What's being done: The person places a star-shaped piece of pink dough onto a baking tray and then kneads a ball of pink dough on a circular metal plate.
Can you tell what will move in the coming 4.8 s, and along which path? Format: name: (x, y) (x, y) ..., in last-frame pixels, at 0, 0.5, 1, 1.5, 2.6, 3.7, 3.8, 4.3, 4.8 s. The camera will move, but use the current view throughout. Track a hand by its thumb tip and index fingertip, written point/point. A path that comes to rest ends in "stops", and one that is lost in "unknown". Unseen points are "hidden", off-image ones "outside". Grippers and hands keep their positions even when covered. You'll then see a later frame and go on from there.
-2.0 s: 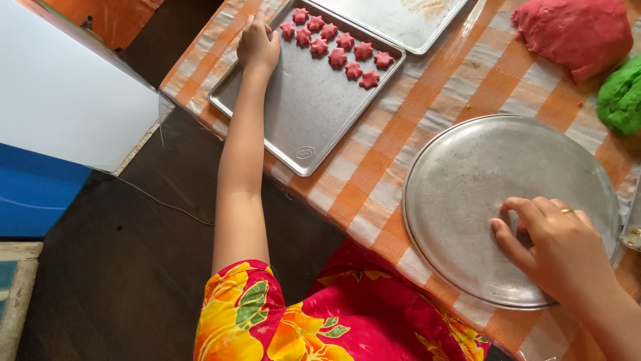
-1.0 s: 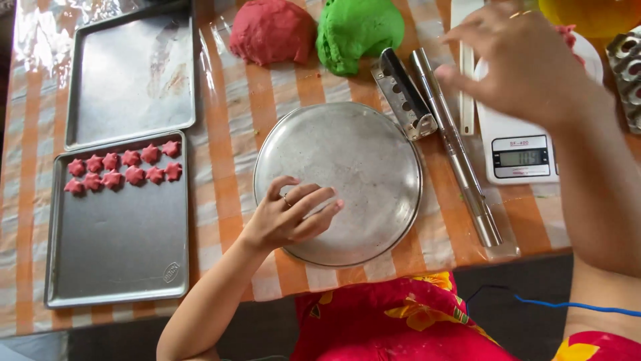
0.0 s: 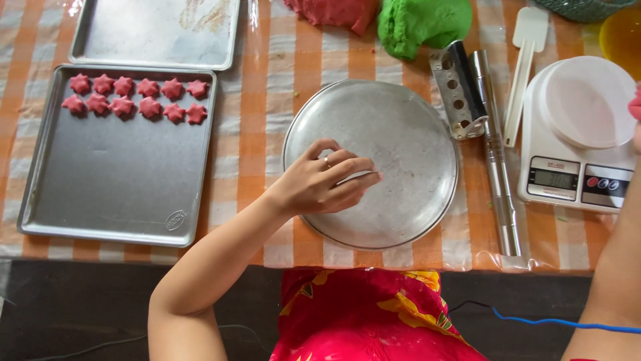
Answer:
small lump of pink dough: (635, 104) (424, 148) (371, 159) (364, 152) (375, 152) (378, 198) (372, 194) (370, 192) (384, 166)
round metal plate: (371, 164) (371, 164) (371, 164) (371, 164) (371, 164) (362, 185) (360, 187) (364, 184) (376, 161)
left hand: (364, 182)/(375, 179) (361, 166)/(370, 163) (372, 186)/(370, 148) (362, 170)/(364, 153) (365, 167)/(364, 150) (357, 234)/(358, 123) (355, 229)/(357, 129) (344, 162)/(341, 108) (363, 176)/(364, 151)
right hand: outside/(620, 70) (430, 99)/(425, 135) (392, 144)/(366, 99) (381, 171)/(361, 138) (388, 193)/(371, 143) (384, 197)/(370, 178) (381, 180)/(374, 146) (380, 257)/(328, 253) (378, 260)/(349, 219)

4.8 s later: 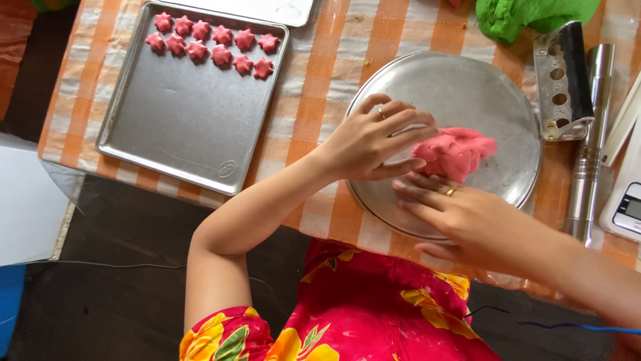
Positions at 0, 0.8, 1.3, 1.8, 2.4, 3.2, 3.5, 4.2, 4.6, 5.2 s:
small lump of pink dough: (454, 153) (444, 146) (440, 141) (416, 149) (427, 155) (436, 152) (438, 160) (432, 144) (433, 145) (424, 143)
round metal plate: (444, 147) (432, 137) stops
left hand: (426, 160)/(434, 133) (425, 142)/(429, 134) (426, 142)/(431, 131) (412, 167)/(430, 124) (424, 168)/(424, 132) (416, 148)/(420, 142) (414, 143)/(430, 138) (418, 122)/(425, 111) (413, 132)/(423, 95) (422, 133)/(417, 103)
right hand: (418, 251)/(398, 203) (453, 141)/(445, 129) (445, 158)/(446, 133) (433, 181)/(427, 144) (445, 155)/(448, 111) (443, 167)/(444, 109) (456, 166)/(447, 116) (457, 169)/(449, 126) (456, 165)/(457, 122) (453, 150)/(457, 110)

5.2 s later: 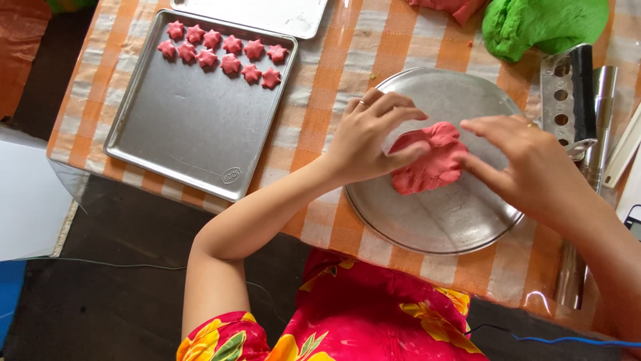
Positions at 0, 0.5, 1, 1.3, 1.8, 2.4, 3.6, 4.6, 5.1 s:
small lump of pink dough: (429, 157) (434, 151) (442, 141) (440, 147) (443, 141) (445, 137) (447, 143) (438, 147) (433, 144)
left hand: (427, 148)/(423, 118) (413, 125)/(424, 121) (436, 178)/(446, 133) (424, 200)/(441, 142) (434, 185)/(426, 171) (432, 165)/(434, 162) (435, 164)/(441, 143) (427, 157)/(427, 135) (431, 159)/(426, 138)
right hand: (458, 165)/(462, 126) (474, 139)/(465, 124) (458, 186)/(441, 172) (450, 188)/(443, 159) (446, 181)/(452, 177) (446, 174)/(445, 163) (450, 186)/(452, 163) (428, 181)/(439, 154) (460, 152)/(442, 134)

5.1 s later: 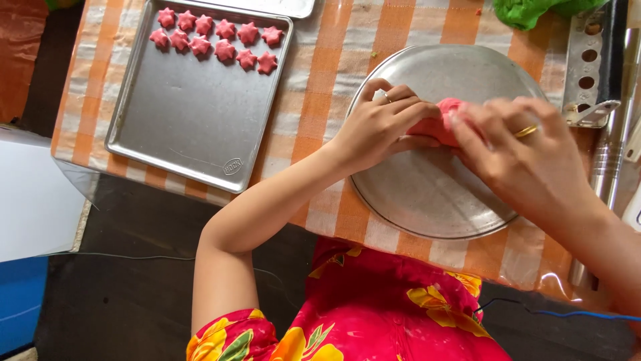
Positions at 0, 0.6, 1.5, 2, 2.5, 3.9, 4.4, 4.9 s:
small lump of pink dough: (443, 122) (465, 98) (462, 152) (446, 132) (448, 130) (441, 129) (441, 123) (461, 124)
left hand: (441, 139)/(435, 116) (440, 132)/(442, 69) (444, 191)/(452, 120) (447, 168)/(451, 114) (445, 139)/(445, 132) (429, 107)/(434, 88) (440, 164)/(444, 116) (446, 145)/(452, 140)
right hand: (472, 130)/(453, 111) (455, 137)/(492, 67) (476, 189)/(466, 122) (455, 147)/(458, 113) (452, 142)/(447, 134) (458, 168)/(463, 142) (457, 162)/(472, 134) (452, 171)/(457, 137)

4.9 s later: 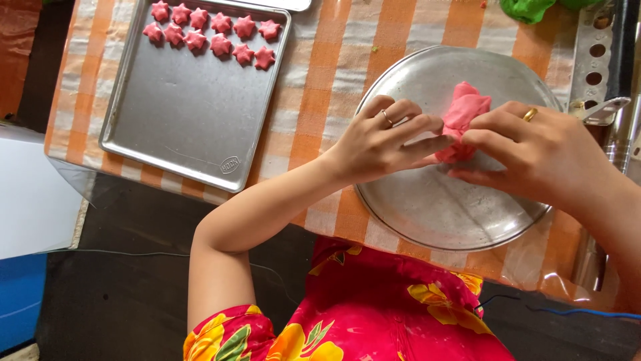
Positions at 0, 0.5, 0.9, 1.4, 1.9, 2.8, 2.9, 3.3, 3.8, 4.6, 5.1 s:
small lump of pink dough: (462, 122) (455, 120) (453, 122) (454, 124) (456, 122) (455, 116) (455, 114) (457, 117) (454, 127) (458, 147) (451, 156)
left hand: (447, 144)/(453, 139) (446, 150)/(439, 143) (444, 150)/(440, 154) (449, 155)/(423, 145) (444, 165)/(430, 156) (441, 148)/(430, 143) (447, 154)/(413, 147) (449, 168)/(429, 144) (435, 127)/(428, 112) (449, 168)/(454, 124) (447, 151)/(454, 137)
right hand: (452, 170)/(458, 136) (468, 167)/(461, 150) (469, 144)/(456, 147) (451, 175)/(478, 153) (455, 167)/(453, 151) (485, 157)/(443, 149) (482, 155)/(441, 149) (463, 163)/(444, 154) (488, 113)/(485, 101) (461, 171)/(465, 116) (475, 151)/(466, 135)

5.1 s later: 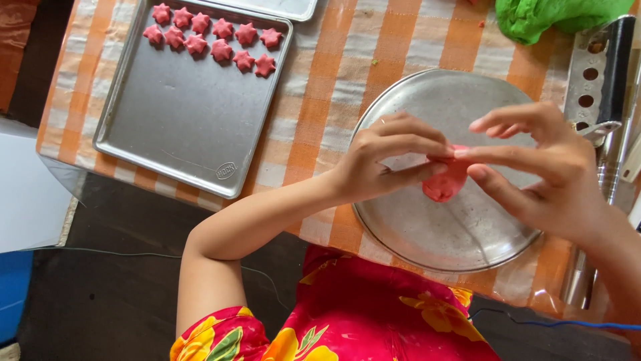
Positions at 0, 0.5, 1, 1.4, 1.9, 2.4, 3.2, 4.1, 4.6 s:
small lump of pink dough: (446, 173) (446, 172) (446, 172) (445, 175) (456, 162) (460, 172) (458, 157) (453, 139) (456, 125)
left hand: (442, 168)/(449, 156) (440, 166)/(448, 147) (443, 172)/(457, 153) (450, 201)/(457, 164) (441, 200)/(454, 130) (446, 224)/(455, 121) (453, 203)/(443, 178) (437, 191)/(452, 181) (443, 150)/(461, 142)
right hand: (469, 170)/(461, 154) (464, 167)/(464, 149) (456, 191)/(465, 163) (452, 185)/(448, 144) (514, 128)/(470, 130) (476, 137)/(472, 130) (475, 200)/(466, 175) (458, 189)/(454, 176) (449, 178)/(460, 157)

